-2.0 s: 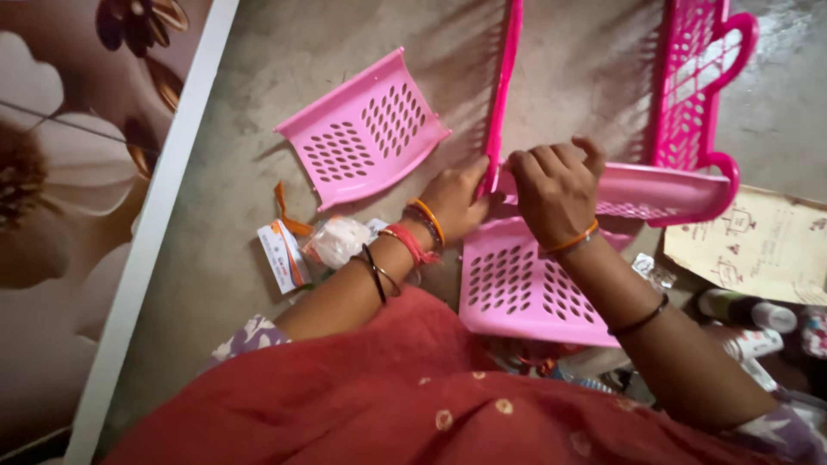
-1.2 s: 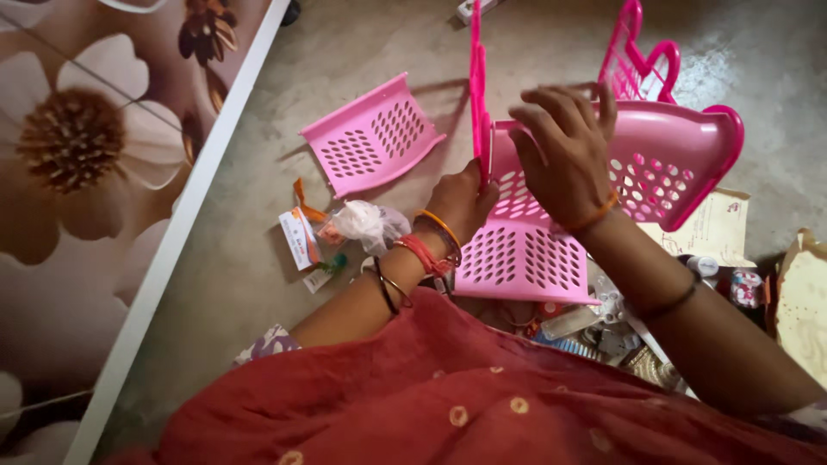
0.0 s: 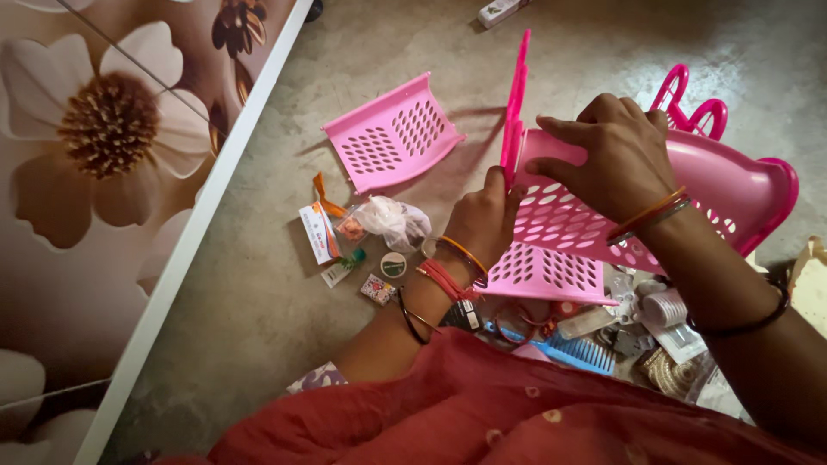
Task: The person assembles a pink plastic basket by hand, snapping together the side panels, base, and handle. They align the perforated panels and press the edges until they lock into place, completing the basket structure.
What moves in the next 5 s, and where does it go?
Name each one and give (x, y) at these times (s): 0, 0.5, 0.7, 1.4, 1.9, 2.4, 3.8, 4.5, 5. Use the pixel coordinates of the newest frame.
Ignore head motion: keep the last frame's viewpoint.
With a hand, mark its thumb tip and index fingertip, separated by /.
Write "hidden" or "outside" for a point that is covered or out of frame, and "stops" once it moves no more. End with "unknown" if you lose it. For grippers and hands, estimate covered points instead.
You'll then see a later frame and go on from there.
pink plastic rack frame with dark pink side panels: (672, 194) (666, 194) (666, 195) (629, 185) (632, 148) (664, 123) (696, 125) (715, 128) (714, 120)
left hand: (522, 189)/(503, 184) (510, 191)/(495, 184) (513, 190)/(494, 189) (513, 177)/(499, 172) (515, 157)/(501, 155) (531, 172)/(522, 132) (538, 202)/(539, 172) (550, 193)/(553, 166) (554, 189)/(555, 165)
right hand: (535, 171)/(543, 123) (531, 175)/(540, 129) (529, 176)/(538, 132) (535, 212)/(544, 207) (548, 224)/(538, 219) (564, 200)/(573, 176) (596, 194)/(583, 177) (624, 192)/(602, 178) (625, 183)/(602, 174)

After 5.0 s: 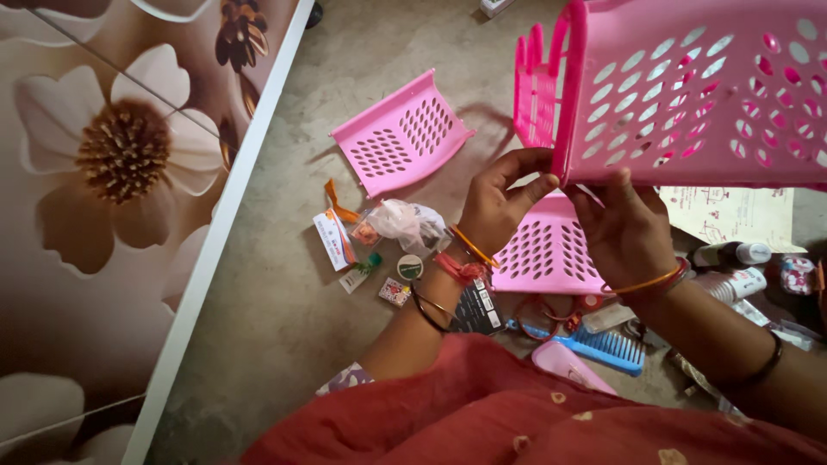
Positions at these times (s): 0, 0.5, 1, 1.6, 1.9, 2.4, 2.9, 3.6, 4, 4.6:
pink plastic rack frame with dark pink side panels: (717, 97) (750, 79) outside outside outside outside hidden outside (726, 53) (695, 183)
left hand: (553, 181)/(554, 156) (547, 181)/(542, 141) (602, 125)/(602, 64) (560, 130)/(544, 82) (545, 143)/(534, 80) (553, 143)/(545, 81) (569, 160)/(565, 112) (514, 74)/(536, 64) (515, 132)/(494, 98) (474, 181)/(465, 101)
right hand: (627, 170)/(603, 162) (622, 155)/(602, 148) (696, 83)/(704, 70) (638, 93)/(658, 61) (616, 92)/(614, 76) (632, 101)/(640, 80) (641, 136)/(640, 112) (608, 172)/(598, 142) (635, 157)/(616, 131) (739, 119)/(698, 107)

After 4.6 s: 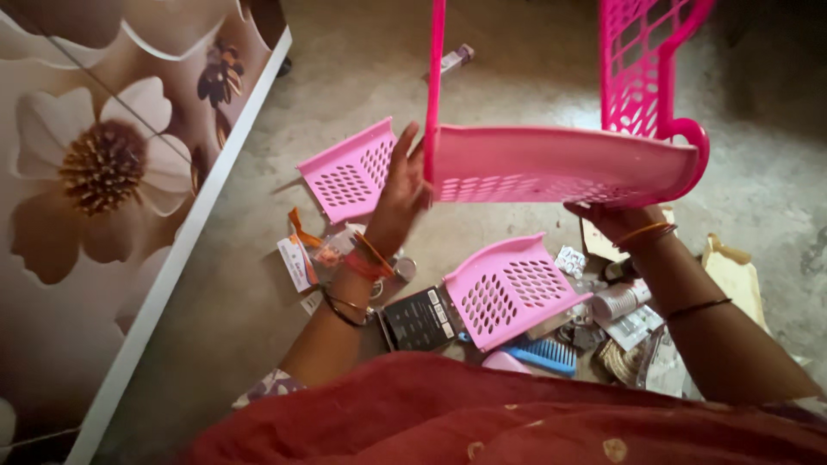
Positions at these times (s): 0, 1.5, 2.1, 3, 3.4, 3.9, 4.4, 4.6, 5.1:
pink plastic rack frame with dark pink side panels: (556, 165) (477, 191) (486, 165) (521, 209) stops
light pink perforated shelf tray: (512, 292) (512, 292) (512, 292) (502, 290) (518, 287) (535, 261) (523, 273) (498, 299) (513, 259)
left hand: (423, 181)/(416, 129) (427, 173)/(404, 122) (446, 219)/(427, 172) (397, 214)/(404, 159) (419, 259)/(428, 208) (436, 214)/(431, 214) (444, 235)/(443, 233) (443, 265)/(438, 256) (447, 258)/(442, 254)
right hand: (606, 156)/(583, 150) (591, 154)/(568, 147) (586, 136)/(570, 142) (522, 337)/(512, 311) (544, 315)/(530, 309) (551, 311)/(527, 297) (547, 317)/(522, 306) (544, 321)/(523, 312) (547, 270)/(556, 231)

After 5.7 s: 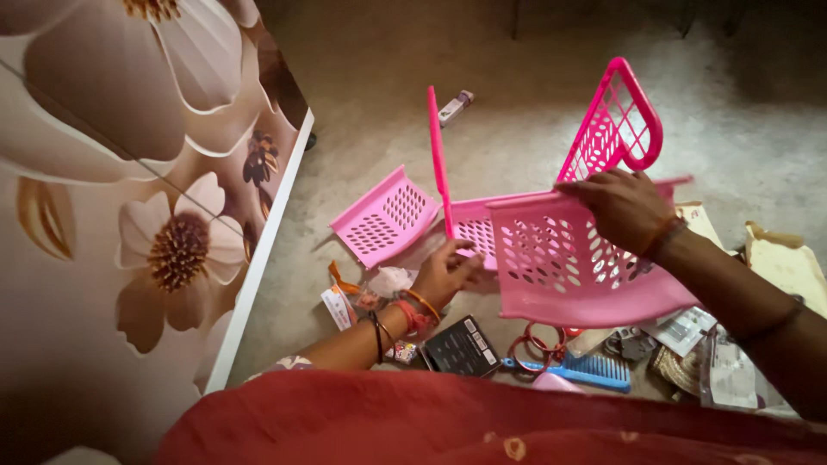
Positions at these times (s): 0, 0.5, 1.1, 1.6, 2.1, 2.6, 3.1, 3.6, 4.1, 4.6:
pink plastic rack frame with dark pink side panels: (473, 226) (447, 141) (478, 205) (493, 200) (494, 191) stops
light pink perforated shelf tray: (581, 256) (542, 214) (565, 155) (534, 149) (534, 147) (532, 151) (531, 151) (532, 157) (533, 154) (525, 156)
left hand: (479, 258)/(474, 247) (463, 238)/(468, 243) (455, 213)/(431, 207) (452, 180)/(449, 188) (444, 179)/(446, 194) (450, 176)/(447, 181) (450, 159)/(447, 168) (448, 160)/(443, 166) (448, 158)/(442, 166) (453, 174)/(456, 176)
right hand: (589, 198)/(560, 188) (501, 276)/(490, 208) (542, 229)/(525, 205) (512, 202)/(501, 193) (520, 207)/(501, 191) (519, 209)/(500, 194) (520, 210)/(500, 193) (525, 215)/(500, 200) stops

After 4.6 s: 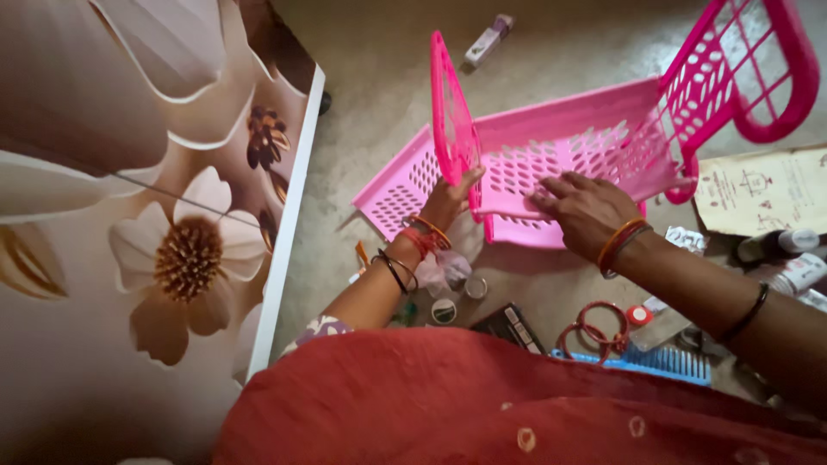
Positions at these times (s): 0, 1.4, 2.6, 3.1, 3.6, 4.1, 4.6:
pink plastic rack frame with dark pink side panels: (523, 231) (529, 235) (527, 233) (523, 230) (537, 222) (456, 128) (464, 127)
left hand: (478, 171)/(484, 165) (475, 194)/(485, 194) (483, 189)/(485, 177) (492, 208)/(498, 199) (453, 168)/(449, 143) (471, 129)/(481, 118) (473, 125)/(486, 118)
right hand: (570, 218)/(532, 197) (574, 216)/(537, 194) (558, 213)/(538, 196) (552, 214)/(536, 196) (531, 195)/(531, 151) (526, 102)/(502, 93) (523, 102)/(504, 94)

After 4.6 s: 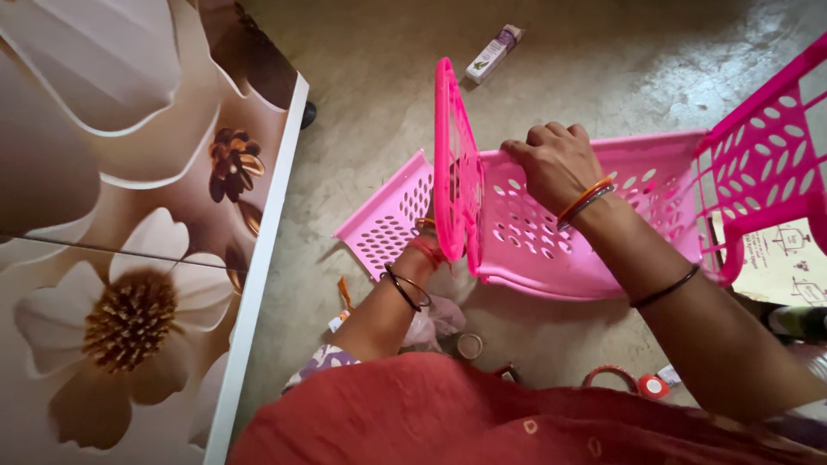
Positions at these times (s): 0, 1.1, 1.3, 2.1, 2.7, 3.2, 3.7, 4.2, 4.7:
pink plastic rack frame with dark pink side panels: (459, 174) (522, 299) (523, 297) (517, 285) (516, 281) (513, 280) (516, 282) (570, 303) (538, 287)
left hand: (469, 174)/(484, 164) (477, 283)/(474, 272) (478, 279)/(475, 277) (484, 265)/(483, 275) (497, 258)/(482, 251) (494, 256)/(481, 255) (492, 255)/(480, 254) (554, 345)/(544, 334) (655, 308)/(675, 284)
right hand: (528, 160)/(507, 149) (539, 305)/(533, 282) (535, 290)/(535, 281) (535, 284)/(536, 278) (536, 279)/(537, 274) (532, 281)/(534, 276) (528, 284)/(523, 268) (718, 339)/(735, 330) (719, 309)/(721, 292)

